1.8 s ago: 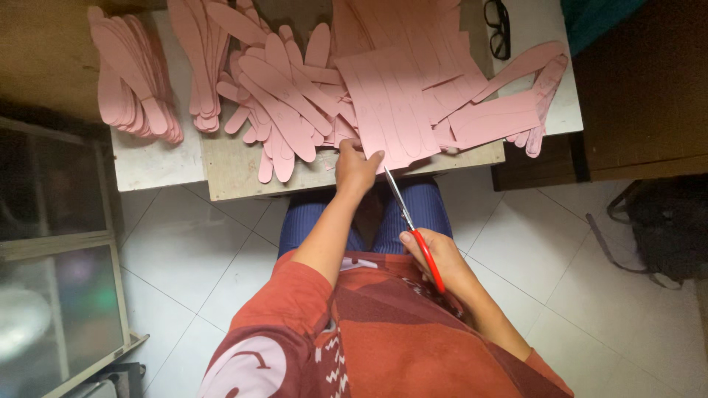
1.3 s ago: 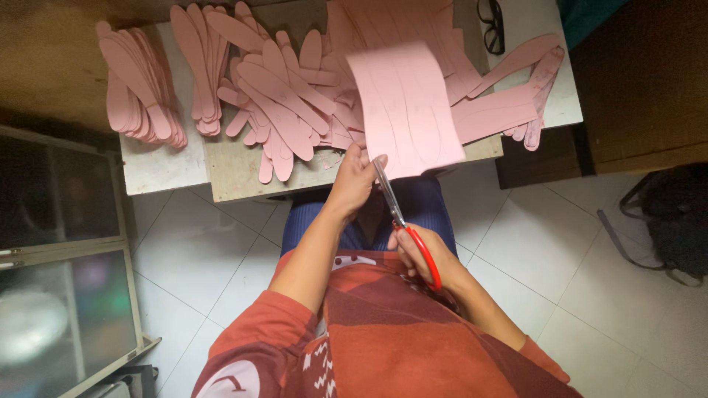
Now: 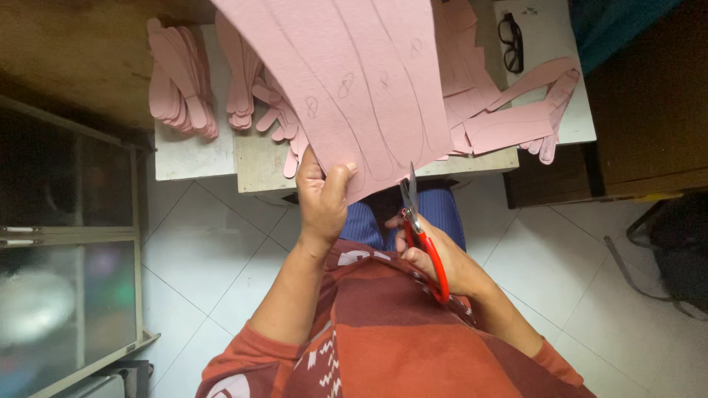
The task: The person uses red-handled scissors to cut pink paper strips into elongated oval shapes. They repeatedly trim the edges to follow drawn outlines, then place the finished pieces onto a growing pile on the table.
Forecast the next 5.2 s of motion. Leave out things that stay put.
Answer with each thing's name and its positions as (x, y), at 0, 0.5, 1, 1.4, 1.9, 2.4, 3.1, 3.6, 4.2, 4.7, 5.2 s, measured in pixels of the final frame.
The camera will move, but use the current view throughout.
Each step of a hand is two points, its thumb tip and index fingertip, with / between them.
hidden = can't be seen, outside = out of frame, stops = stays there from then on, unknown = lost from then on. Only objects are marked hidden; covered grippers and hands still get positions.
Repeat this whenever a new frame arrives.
red-handled scissors: (416, 227) (420, 225) (422, 220) (430, 225) (436, 225) (437, 227) (451, 232) (449, 232) (463, 239) (454, 237) (455, 222)
pink paper sheet with drawn outlines: (354, 77) (364, 77) (374, 79) (383, 83) (403, 94) (401, 97) (416, 114) (417, 112) (422, 132) (405, 138) (421, 163)
left hand: (347, 166)/(347, 135) (367, 154)/(348, 125) (372, 156)/(356, 127) (375, 161)/(362, 131) (386, 167)/(381, 139) (386, 165)/(384, 136) (403, 177)/(398, 148) (396, 167)/(395, 140) (404, 170)/(398, 143) (388, 152)/(382, 131) (412, 176)/(411, 157)
right hand: (407, 257)/(392, 226) (410, 255)/(396, 222) (415, 232)/(424, 248) (422, 237)/(430, 250) (423, 231)/(408, 223) (420, 227)/(426, 236) (434, 241)/(443, 261) (431, 235)/(432, 239) (439, 250)/(431, 253) (440, 248)/(437, 262) (456, 231)/(436, 247)

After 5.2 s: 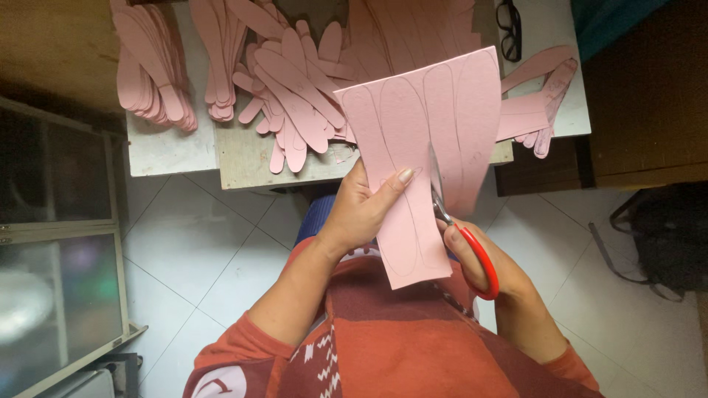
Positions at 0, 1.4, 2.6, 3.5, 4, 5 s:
red-handled scissors: (448, 219) (439, 221) (449, 210) (447, 207) (447, 204) (412, 84)
pink paper sheet with drawn outlines: (415, 160) (410, 167) (417, 181) (411, 184) (408, 187) (373, 116)
left hand: (405, 174)/(405, 153) (393, 152)/(388, 134) (410, 158)/(407, 143) (406, 161)/(403, 148) (411, 161)/(408, 145) (393, 61)/(390, 51)
right hand: (449, 229)/(429, 244) (438, 227)/(429, 238) (449, 220)/(425, 227) (452, 214)/(436, 240) (451, 210)/(443, 236) (404, 67)/(397, 119)

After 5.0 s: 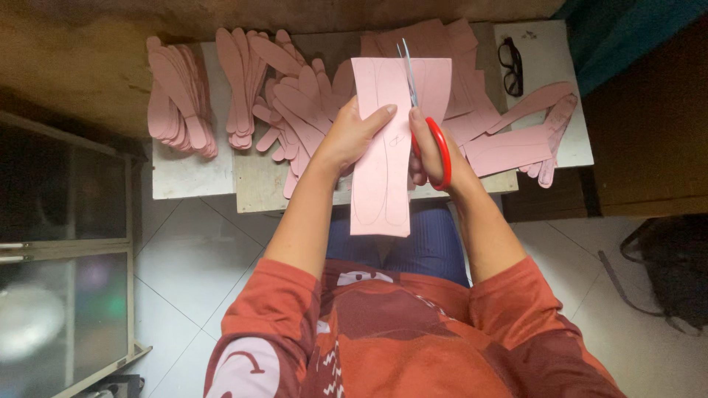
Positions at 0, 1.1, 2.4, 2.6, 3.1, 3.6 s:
red-handled scissors: (419, 117) (439, 233) (452, 233) (452, 233) (453, 230) (460, 228)
pink paper sheet with drawn outlines: (383, 146) (391, 243) (399, 249) (398, 250) (395, 245) (393, 246)
pink paper strip with drawn outlines: (433, 88) (404, 124) stops
left hand: (402, 96)/(399, 88) (403, 199)/(403, 179) (420, 197)/(423, 180) (421, 198)/(424, 182) (423, 195)/(424, 177) (433, 207)/(437, 190)
right hand: (412, 102)/(405, 149) (436, 246)/(414, 241) (442, 248)/(425, 208) (442, 245)/(427, 211) (445, 243)/(436, 247) (452, 240)/(435, 204)

